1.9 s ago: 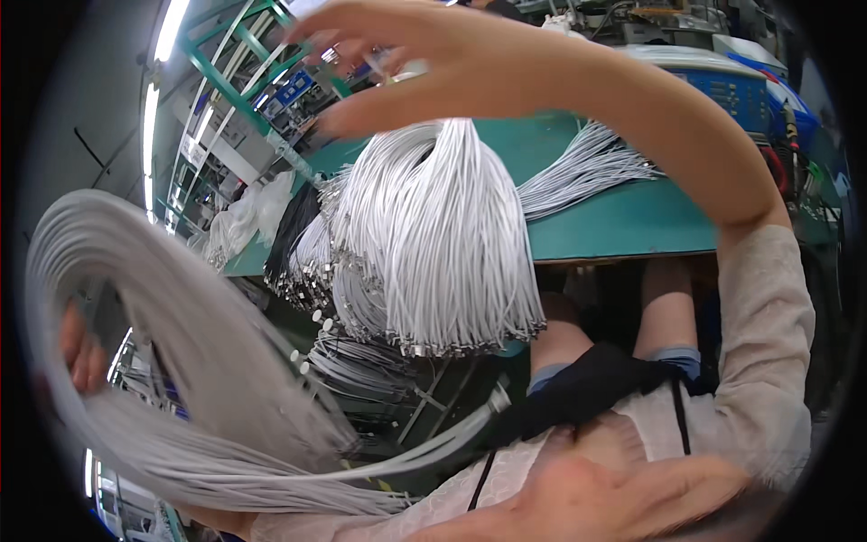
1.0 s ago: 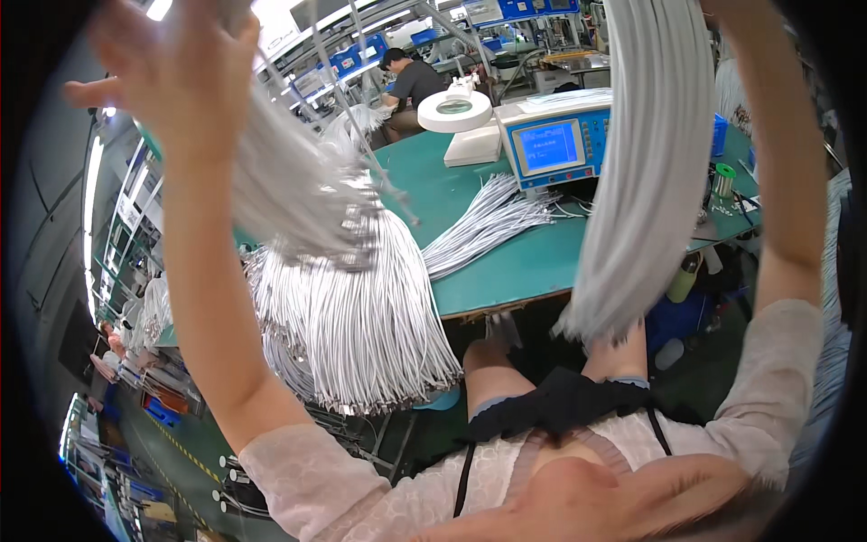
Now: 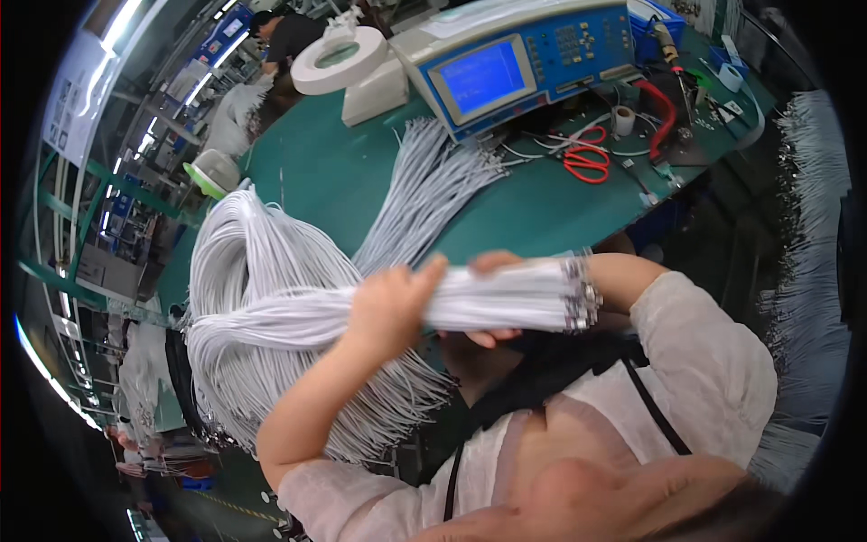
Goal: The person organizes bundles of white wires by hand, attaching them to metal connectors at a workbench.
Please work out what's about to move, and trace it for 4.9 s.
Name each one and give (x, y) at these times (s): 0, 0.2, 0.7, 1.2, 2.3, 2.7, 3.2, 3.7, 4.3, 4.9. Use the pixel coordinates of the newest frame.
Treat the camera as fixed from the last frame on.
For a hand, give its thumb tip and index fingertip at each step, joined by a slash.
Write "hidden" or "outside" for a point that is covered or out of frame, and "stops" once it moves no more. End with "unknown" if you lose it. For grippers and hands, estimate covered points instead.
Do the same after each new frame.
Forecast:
bundle of white cables with metal connectors: (339, 312) (389, 213) (354, 301) (349, 301) (425, 249) (470, 233) (376, 269) (363, 266) (375, 259) (372, 262)
left hand: (415, 307)/(436, 261) (379, 220)/(387, 172) (401, 286)/(421, 257) (413, 306)/(420, 260) (433, 250)/(418, 206) (457, 194)/(451, 150) (490, 252)/(487, 241) (472, 239)/(466, 224) (476, 241)/(468, 226) (475, 248)/(467, 229)
right hand: (475, 270)/(446, 331) (516, 293)/(477, 333) (503, 339)/(480, 358) (460, 351)/(444, 361) (440, 243)/(428, 237) (438, 257)/(428, 243) (478, 314)/(469, 320) (478, 219)/(476, 216) stops

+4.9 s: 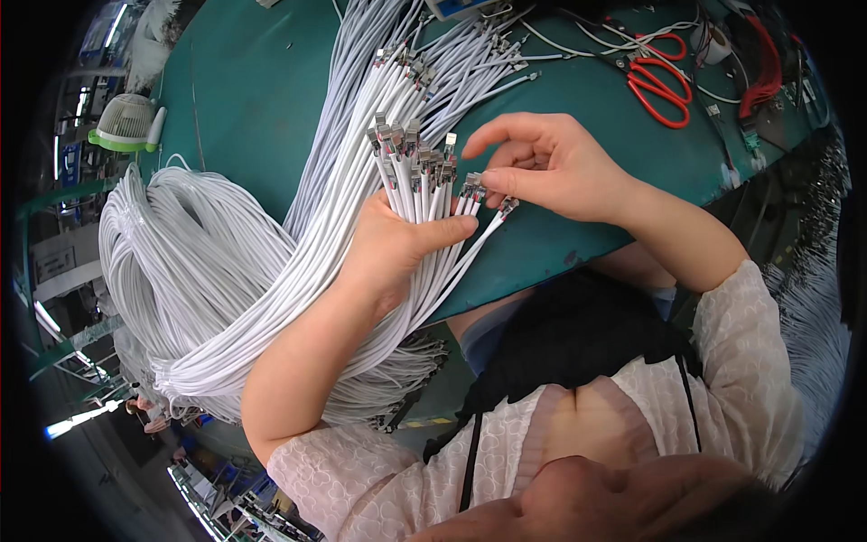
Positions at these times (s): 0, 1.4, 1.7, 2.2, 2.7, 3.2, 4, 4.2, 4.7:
right hand: (490, 184)/(467, 155) (490, 189)/(464, 156) (490, 183)/(466, 153) (492, 171)/(467, 141) (498, 155)/(481, 140) (504, 152)/(489, 152) (492, 163)/(480, 132) (494, 161)/(481, 139) (494, 174)/(470, 140)

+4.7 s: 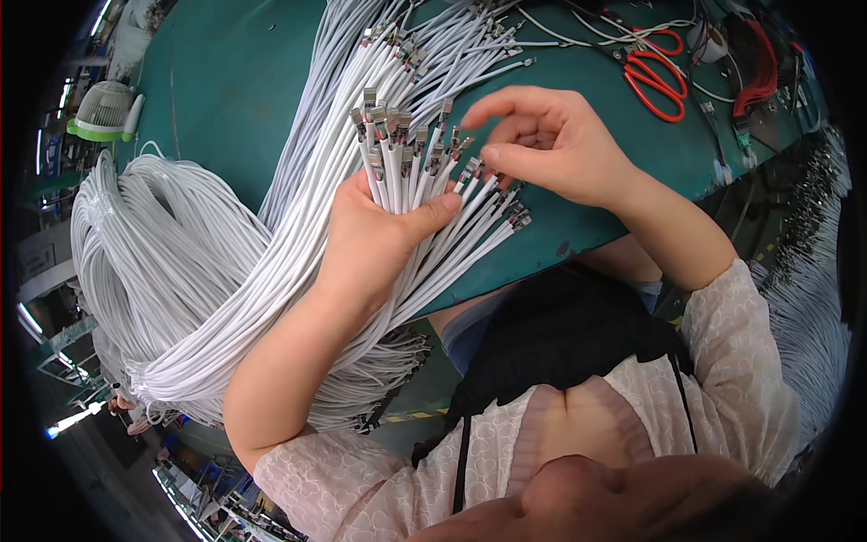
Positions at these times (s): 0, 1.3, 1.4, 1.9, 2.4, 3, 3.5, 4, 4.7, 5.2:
left hand: (456, 200)/(442, 172) (451, 191)/(434, 186) (449, 194)/(433, 188) (458, 194)/(443, 180) (460, 188)/(449, 175) (462, 193)/(450, 167) (457, 182)/(444, 157) (457, 183)/(447, 173) (460, 188)/(421, 195) (453, 185)/(414, 195)
right hand: (488, 161)/(463, 125) (494, 152)/(473, 114) (491, 154)/(472, 118) (487, 154)/(466, 120) (491, 150)/(464, 103) (487, 162)/(458, 110) (489, 157)/(461, 112) (502, 127)/(477, 92) (486, 167)/(457, 111) (490, 158)/(460, 112)

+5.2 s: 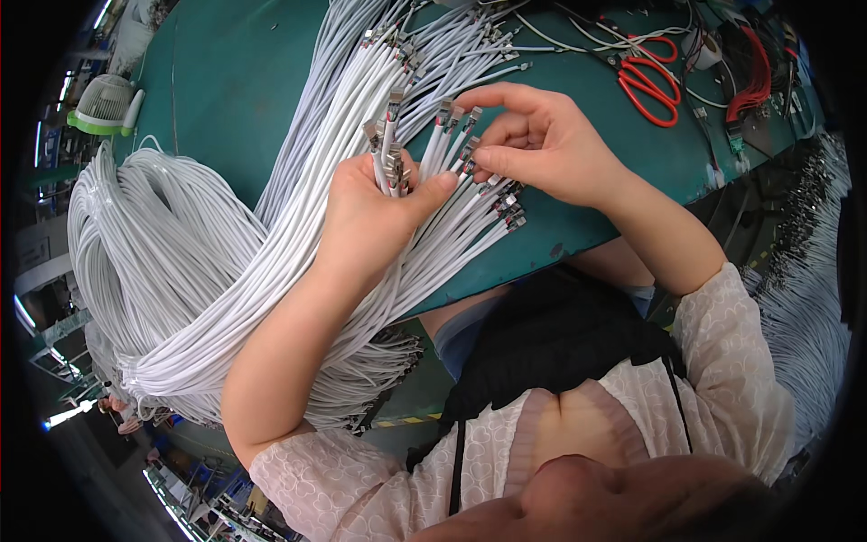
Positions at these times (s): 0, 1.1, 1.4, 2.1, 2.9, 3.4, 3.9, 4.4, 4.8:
left hand: (450, 184)/(412, 193) (468, 207)/(448, 202) (463, 205)/(436, 207) (453, 192)/(409, 208) (456, 179)/(410, 198) (462, 198)/(420, 202) (465, 189)/(446, 194) (448, 195)/(444, 171) (448, 203)/(431, 185)
right hand: (487, 158)/(459, 113) (487, 175)/(452, 123) (489, 171)/(460, 119) (492, 141)/(474, 86) (504, 130)/(491, 98) (503, 131)/(488, 104) (505, 125)/(489, 95) (503, 120)/(485, 69) (478, 184)/(448, 112)

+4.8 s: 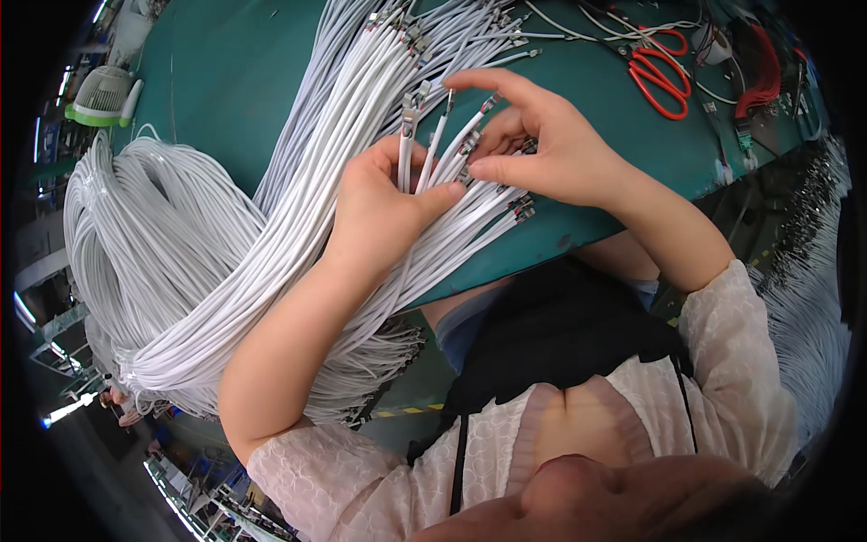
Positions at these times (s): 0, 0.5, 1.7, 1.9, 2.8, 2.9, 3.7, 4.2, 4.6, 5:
left hand: (453, 191)/(435, 172) (457, 176)/(430, 153) (458, 168)/(418, 136) (460, 166)/(420, 131) (458, 169)/(419, 133) (464, 172)/(427, 136) (451, 150)/(418, 137) (451, 155)/(429, 141) (467, 163)/(447, 138) (467, 169)/(452, 139)
right hand: (484, 171)/(453, 96) (491, 154)/(461, 90) (500, 136)/(472, 82) (498, 134)/(472, 80) (502, 123)/(480, 64) (491, 143)/(461, 82) (509, 110)/(490, 65) (501, 111)/(487, 63) (494, 140)/(472, 94) (493, 137)/(468, 105)

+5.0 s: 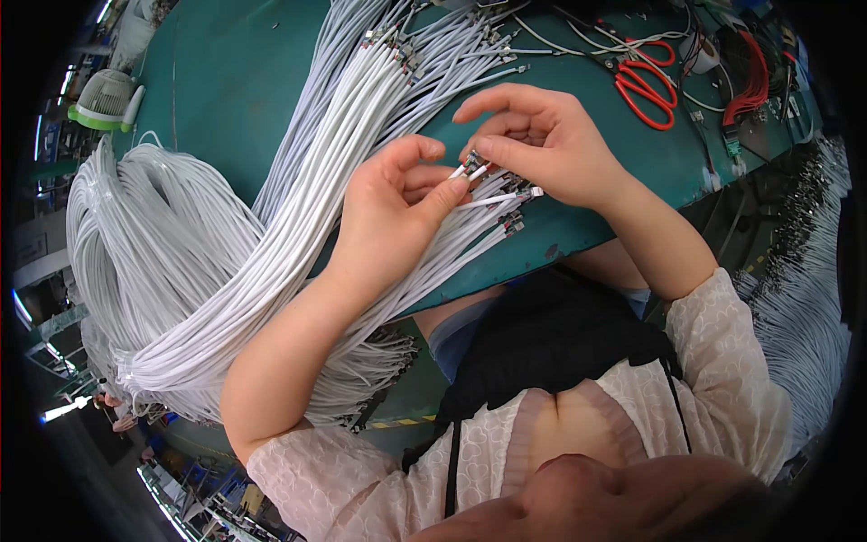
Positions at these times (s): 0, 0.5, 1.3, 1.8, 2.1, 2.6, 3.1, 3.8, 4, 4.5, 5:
bundle of white cables with metal connectors: (274, 271) (306, 311) (340, 328) (312, 353) (325, 329) (335, 326) (342, 316) stops
left hand: (461, 181)/(447, 153) (313, 252)/(273, 194) (508, 192)/(507, 131) (424, 189)/(423, 141) (423, 191)/(425, 144) (444, 191)/(433, 151) (440, 191)/(423, 152) (432, 185)/(414, 144) (439, 191)/(422, 148) (437, 192)/(425, 153) (440, 199)/(431, 153)
right hand: (486, 151)/(463, 121) (485, 211)/(484, 186) (521, 247)/(513, 223) (439, 159)/(429, 154) (442, 155)/(440, 140) (454, 146)/(461, 128) (469, 110)/(462, 84) (479, 106)/(455, 74) (464, 133)/(442, 102) (464, 150)/(435, 106) (455, 167)/(423, 106)

